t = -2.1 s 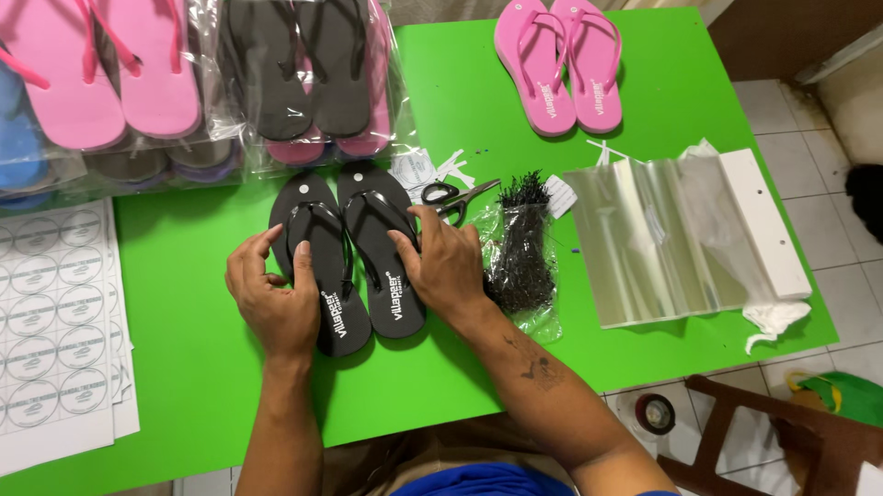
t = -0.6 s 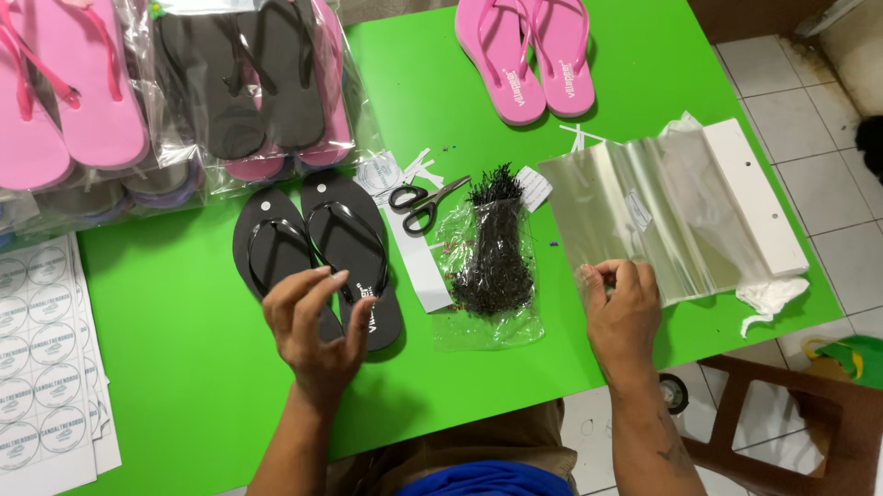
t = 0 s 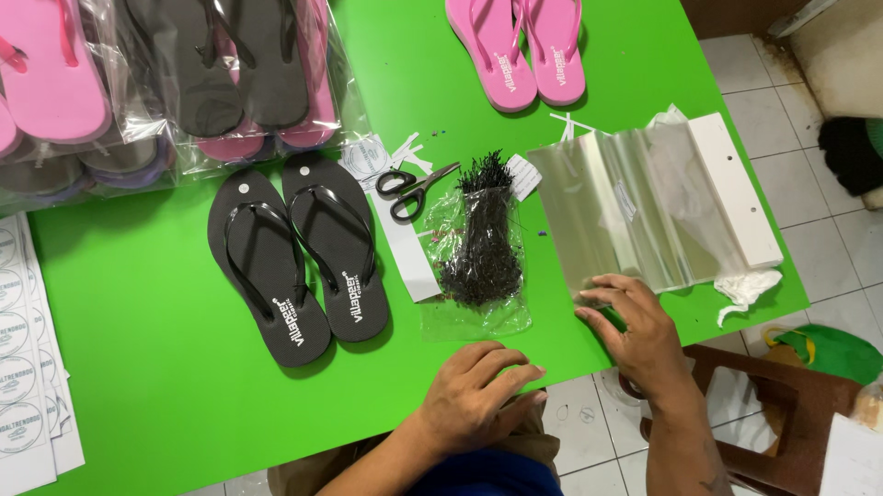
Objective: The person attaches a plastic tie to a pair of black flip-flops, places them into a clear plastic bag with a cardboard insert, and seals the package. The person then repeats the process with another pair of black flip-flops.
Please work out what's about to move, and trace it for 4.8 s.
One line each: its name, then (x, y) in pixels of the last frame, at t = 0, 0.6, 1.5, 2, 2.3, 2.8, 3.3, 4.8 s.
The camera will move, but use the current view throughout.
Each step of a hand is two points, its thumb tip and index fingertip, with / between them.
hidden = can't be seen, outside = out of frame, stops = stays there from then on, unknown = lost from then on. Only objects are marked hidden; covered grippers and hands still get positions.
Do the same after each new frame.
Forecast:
small white printed label: (624, 201) (550, 202) (441, 203) (418, 176) stops
left hand: (539, 397)/(538, 370) (541, 395)/(531, 375) (538, 393)/(527, 372) (545, 396)/(531, 369) (544, 394)/(527, 369) (543, 394)/(527, 368) (555, 396)/(543, 382) (580, 276)/(588, 269)
right hand: (580, 314)/(588, 293) (608, 256)/(624, 253) (451, 229)/(471, 176) (581, 330)/(590, 280) (588, 307)/(588, 288) (575, 319)/(578, 302) (635, 277)/(631, 281) (594, 294)/(607, 272)

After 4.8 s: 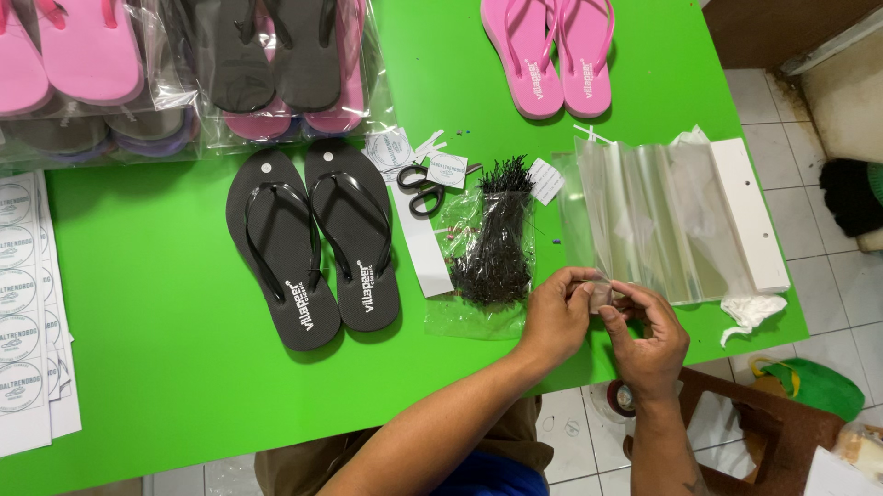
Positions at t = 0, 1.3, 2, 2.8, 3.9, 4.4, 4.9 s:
clear plastic bag with white header: (676, 226) (643, 237) (530, 288) (170, 258) (135, 267) stops
left hand: (588, 285)/(597, 278) (673, 282)/(650, 286) (429, 325)/(428, 279) (12, 290)/outside (270, 270)/(236, 242) (282, 284)/(233, 239) (277, 289)/(233, 239)
right hand: (602, 304)/(617, 282) (568, 319)/(593, 280) (613, 306)/(600, 282) (289, 252)/(301, 263) (287, 267)/(274, 262) (285, 267)/(274, 262) (283, 270)/(274, 269)

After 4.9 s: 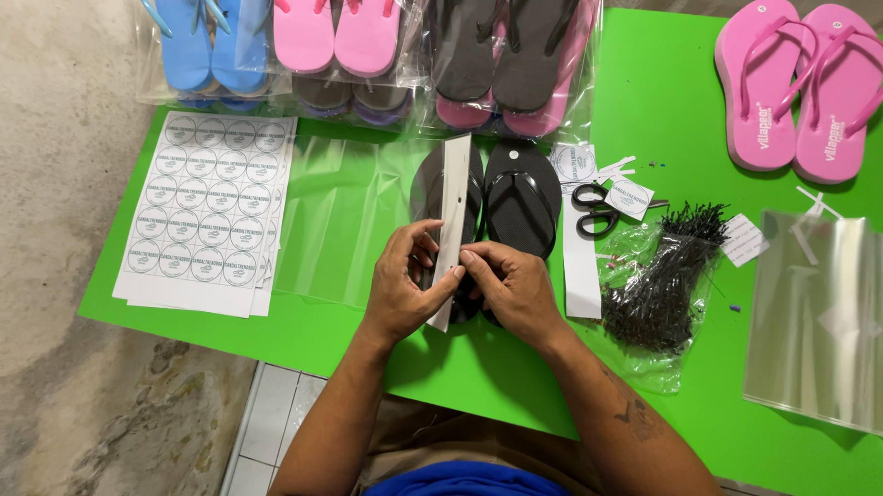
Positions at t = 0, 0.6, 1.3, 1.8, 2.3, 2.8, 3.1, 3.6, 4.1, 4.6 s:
black flip-flop, left foot: (426, 196) (426, 196) (426, 196) (426, 196) (426, 196) (429, 256) (452, 261) (487, 269) (600, 167) (587, 123)
black flip-flop, right foot: (520, 216) (520, 216) (520, 216) (509, 231) (513, 234) (494, 248) (493, 258) (556, 250) (676, 175) (664, 180)
clear plastic bag with white header: (373, 225) (367, 225) (353, 230) (348, 233) (351, 232) (353, 233) (369, 231) (376, 227) (396, 234) (396, 234)
left hand: (459, 272)/(440, 223) (447, 267)/(433, 225) (414, 245)/(407, 224) (422, 247)/(410, 222) (415, 244)/(410, 227) (423, 246)/(418, 228) (454, 266)/(441, 235) (454, 261)/(445, 244) (527, 250)/(533, 244) (524, 231)/(516, 218)
right hand: (467, 258)/(458, 255) (464, 259)/(461, 235) (546, 240)/(574, 210) (521, 230)/(550, 220) (500, 265)/(510, 232) (480, 314)/(467, 287) (473, 326)/(460, 304) (527, 315)/(522, 295) (584, 283)/(575, 231) (584, 253)/(586, 243)

